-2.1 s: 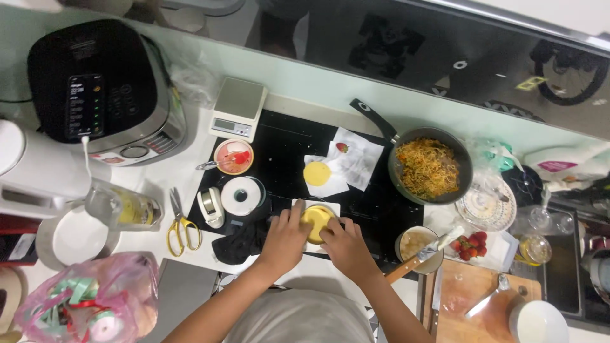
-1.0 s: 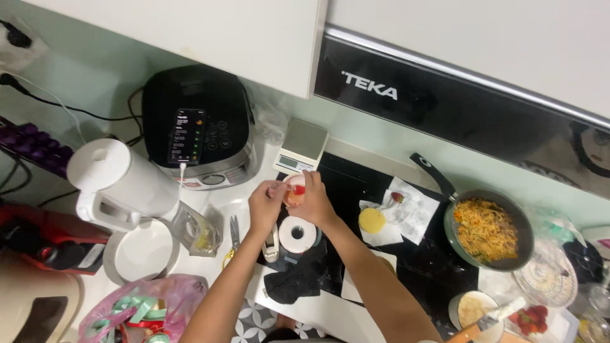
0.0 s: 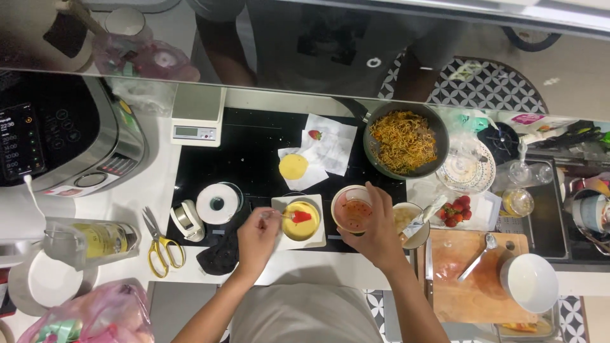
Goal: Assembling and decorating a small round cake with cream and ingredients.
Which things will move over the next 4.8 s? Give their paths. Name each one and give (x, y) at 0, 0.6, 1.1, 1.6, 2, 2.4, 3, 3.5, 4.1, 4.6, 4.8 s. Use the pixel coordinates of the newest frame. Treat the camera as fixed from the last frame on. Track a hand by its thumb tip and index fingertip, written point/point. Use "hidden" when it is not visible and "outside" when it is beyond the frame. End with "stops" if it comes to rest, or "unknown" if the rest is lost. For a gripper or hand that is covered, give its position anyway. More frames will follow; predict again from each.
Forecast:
small bowl of pink syrup: (354, 210) (337, 205) (337, 204) (344, 203) (325, 207) (334, 203) (329, 205) (331, 202) (331, 202) (320, 201) (329, 198)
red silicone pastry brush with clear handle: (287, 215) (285, 207) (288, 211) (295, 221) (306, 205) (284, 220) (287, 208) (279, 217) (285, 208) (290, 201) (284, 210)
left hand: (275, 215)/(275, 214) (274, 210)/(273, 208) (272, 209)/(274, 209) (287, 214)/(285, 212) (300, 206)/(295, 202) (274, 215)/(275, 211) (282, 205)/(279, 202) (275, 210)/(273, 207) (293, 211)/(289, 209) (277, 198)/(278, 200) (281, 212)/(277, 208)
right hand: (340, 231)/(368, 183) (328, 232)/(348, 182) (330, 226)/(342, 180) (337, 226)/(354, 178) (323, 231)/(328, 185) (329, 228)/(338, 181) (325, 231)/(333, 183) (326, 227)/(334, 179) (326, 228)/(335, 179) (319, 225)/(322, 177) (325, 223)/(331, 174)

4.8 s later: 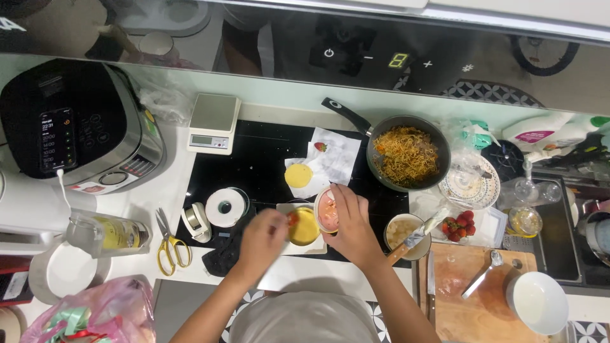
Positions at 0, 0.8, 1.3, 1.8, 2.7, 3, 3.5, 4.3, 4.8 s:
small bowl of pink syrup: (329, 210) (325, 213) (337, 211) (331, 211) (334, 209) (321, 203) (247, 167) stops
red silicone pastry brush with clear handle: (287, 221) (298, 211) (286, 220) (288, 215) (289, 222) (289, 192) (235, 165) stops
left hand: (283, 221)/(280, 218) (295, 217)/(291, 212) (279, 219)/(278, 222) (284, 213)/(281, 214) (300, 211)/(295, 206) (280, 182)/(277, 184) (215, 212)/(213, 212) (274, 248)/(289, 235) (249, 250)/(251, 243)
right hand: (325, 234)/(331, 186) (323, 238)/(329, 190) (332, 232)/(342, 187) (327, 235)/(335, 189) (328, 233)/(338, 186) (311, 226)/(330, 177) (252, 189)/(249, 144) (308, 248)/(305, 232) (322, 266)/(320, 250)

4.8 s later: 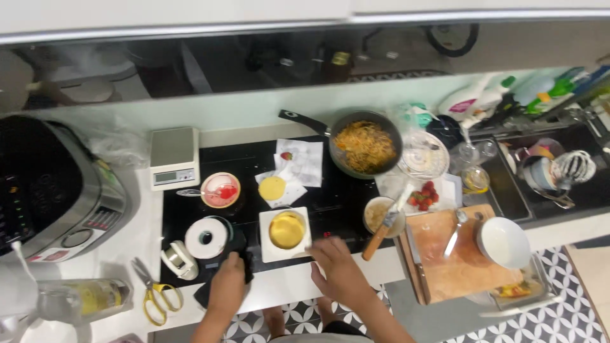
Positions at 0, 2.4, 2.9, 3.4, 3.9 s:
left hand: (239, 275)/(240, 268) outside outside outside outside

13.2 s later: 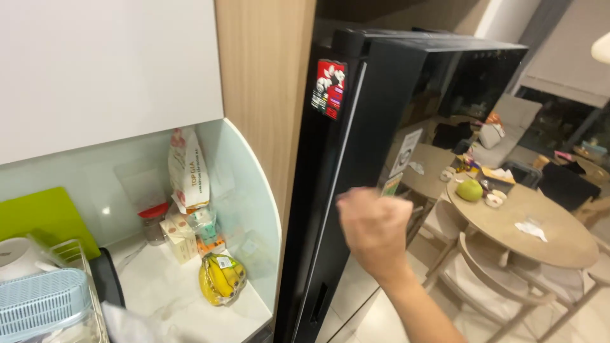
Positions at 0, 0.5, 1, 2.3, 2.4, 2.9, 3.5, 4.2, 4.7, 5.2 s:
right hand: (345, 203)/(359, 198) (334, 230)/(329, 218) outside unknown

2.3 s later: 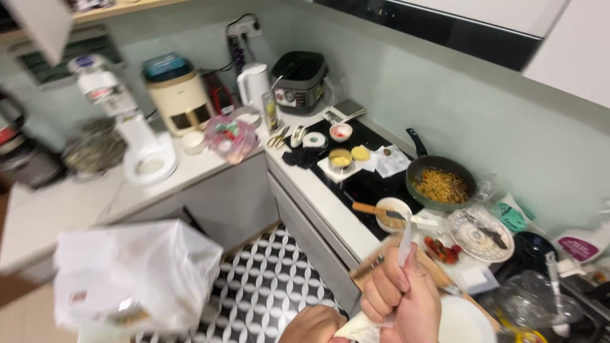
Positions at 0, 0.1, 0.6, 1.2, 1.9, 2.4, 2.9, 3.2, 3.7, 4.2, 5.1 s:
piping bag of white cream: (381, 305) (359, 261) (276, 104) (344, 120) (329, 111) (326, 113) (304, 102) (296, 85) (336, 123) (337, 127) (319, 109)
left hand: (349, 339)/(337, 335) (325, 291)/(317, 289) (280, 106)/(281, 115) (345, 120)/(342, 130) (336, 114)/(326, 122) (333, 118)/(323, 126) (311, 102)/(304, 107) (303, 84)/(301, 93) (340, 130)/(329, 141) (343, 135)/(332, 146) (327, 112)/(320, 120)
right hand: (421, 246)/(406, 287) (398, 206)/(381, 239) (356, 160)/(362, 156) (330, 189)/(343, 190) (333, 178)/(349, 176) (344, 152)/(341, 155) (329, 143)/(328, 146) (283, 162)/(295, 152) (324, 178)/(336, 179) (323, 181)/(345, 179) (344, 178)/(351, 171)

